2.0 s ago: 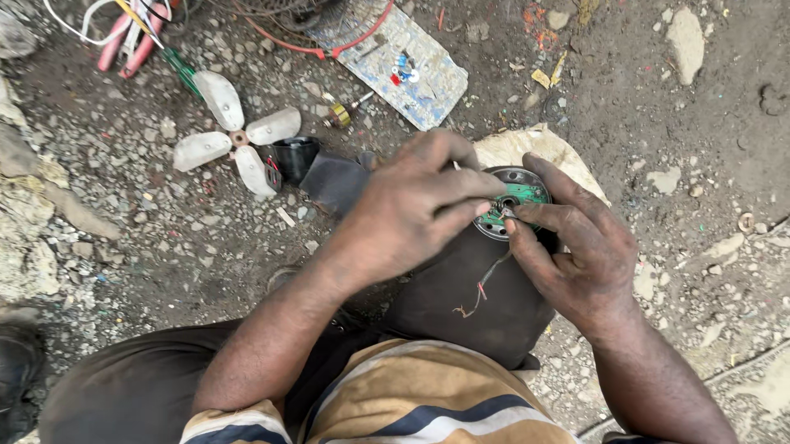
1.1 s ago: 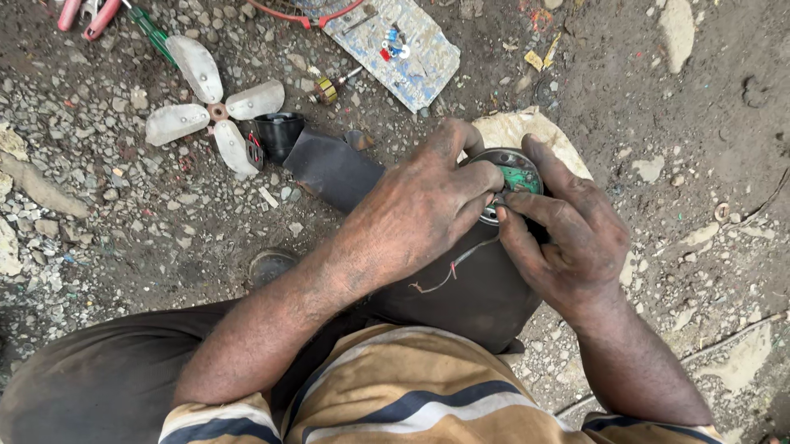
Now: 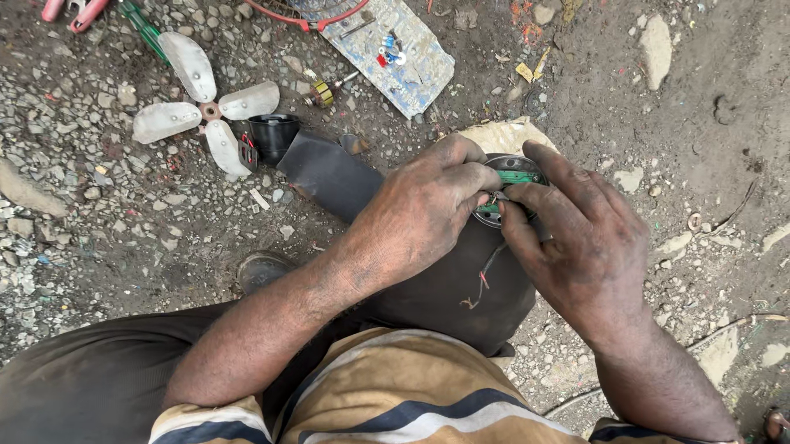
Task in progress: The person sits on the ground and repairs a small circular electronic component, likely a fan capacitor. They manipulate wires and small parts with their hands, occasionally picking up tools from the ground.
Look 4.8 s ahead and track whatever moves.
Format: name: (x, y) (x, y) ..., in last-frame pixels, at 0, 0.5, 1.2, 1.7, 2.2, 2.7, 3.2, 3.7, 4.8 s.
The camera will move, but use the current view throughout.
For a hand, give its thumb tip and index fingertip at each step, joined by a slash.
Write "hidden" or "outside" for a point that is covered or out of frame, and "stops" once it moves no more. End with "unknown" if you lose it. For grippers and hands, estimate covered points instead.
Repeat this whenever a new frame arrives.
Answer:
round metal motor end cap with green plate and wires: (505, 191) (509, 192) (524, 193) (527, 193) (522, 189) (520, 181) (526, 174) (531, 181) (511, 184)
left hand: (482, 200)/(492, 183) (485, 201)/(495, 185) (513, 198)/(516, 171) (513, 195)/(518, 177) (504, 188)/(513, 172) (505, 174)/(512, 147) (509, 162)/(513, 138) (517, 176)/(525, 153) (494, 180)/(494, 150)
right hand: (507, 211)/(518, 193) (505, 209)/(516, 189) (524, 204)/(531, 183) (524, 209)/(535, 186) (519, 205)/(530, 183) (518, 193)/(526, 174) (533, 186)/(537, 158) (538, 196)/(538, 172) (508, 202)/(518, 180)

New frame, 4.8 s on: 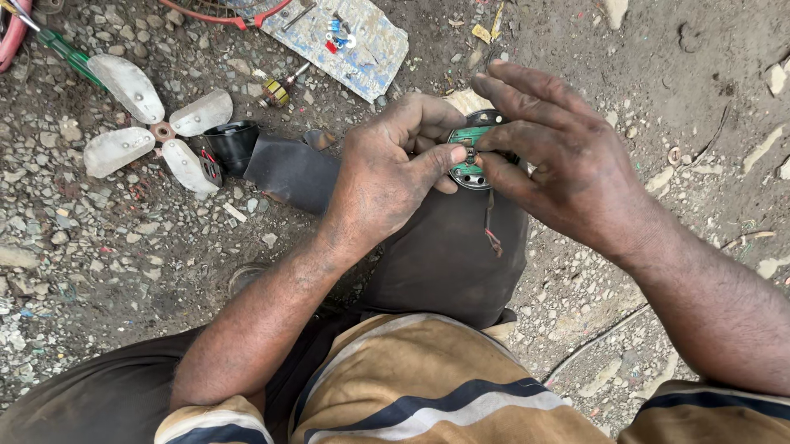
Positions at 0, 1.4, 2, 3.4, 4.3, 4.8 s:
round metal motor end cap with green plate and wires: (479, 150) (483, 157) (486, 158) (459, 164) (463, 157) (474, 157)
left hand: (461, 149)/(457, 119) (471, 180)/(469, 151) (470, 175)/(471, 150) (438, 184)/(433, 164) (442, 182)/(439, 153) (449, 175)/(451, 146)
right hand: (479, 168)/(486, 144) (488, 174)/(499, 152) (493, 169)/(498, 146) (458, 190)/(469, 165) (462, 175)/(469, 157) (472, 178)/(479, 155)

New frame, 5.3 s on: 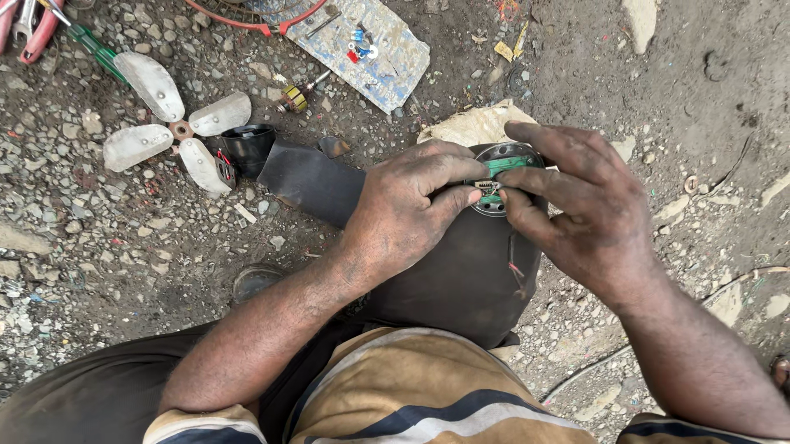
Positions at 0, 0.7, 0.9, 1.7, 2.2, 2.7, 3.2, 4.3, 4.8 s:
round metal motor end cap with green plate and wires: (504, 180) (506, 173) (502, 175) (504, 185) (502, 193) (511, 186) (540, 172) stops
left hand: (479, 197)/(480, 172) (484, 190)/(487, 163) (481, 189)/(488, 160) (481, 214)/(479, 193) (479, 221)/(478, 199) (487, 207)/(486, 185) (521, 184)/(525, 159) (528, 175)/(536, 166) (509, 163)/(517, 155)
right hand: (500, 198)/(506, 175) (501, 188)/(509, 174) (500, 182)/(506, 169) (499, 203)/(510, 186) (498, 217)/(510, 194) (505, 212)/(519, 192) (541, 181)/(549, 162) (546, 183)/(553, 163) (538, 194)/(556, 171)

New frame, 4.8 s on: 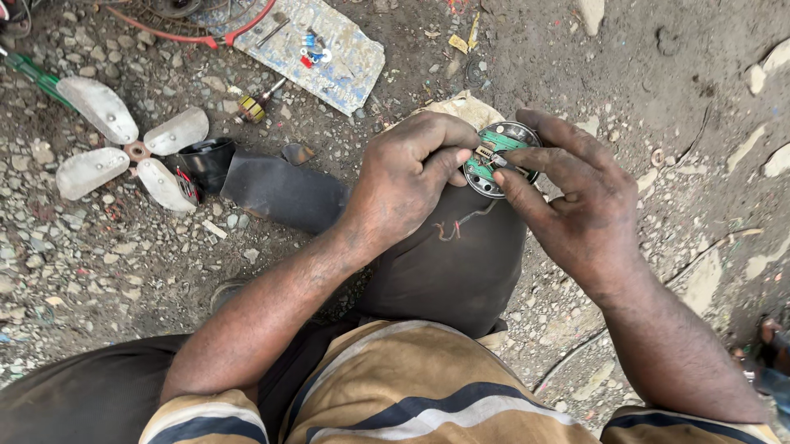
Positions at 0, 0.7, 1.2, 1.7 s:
round metal motor end cap with green plate and wires: (500, 159) (491, 175) (476, 167) (489, 178)
left hand: (466, 153)/(473, 144) (470, 197)/(465, 174) (440, 161)/(431, 158) (465, 164)/(465, 152)
right hand: (498, 180)/(512, 156) (480, 215)/(496, 174) (473, 207)/(489, 165) (516, 155)/(510, 121)

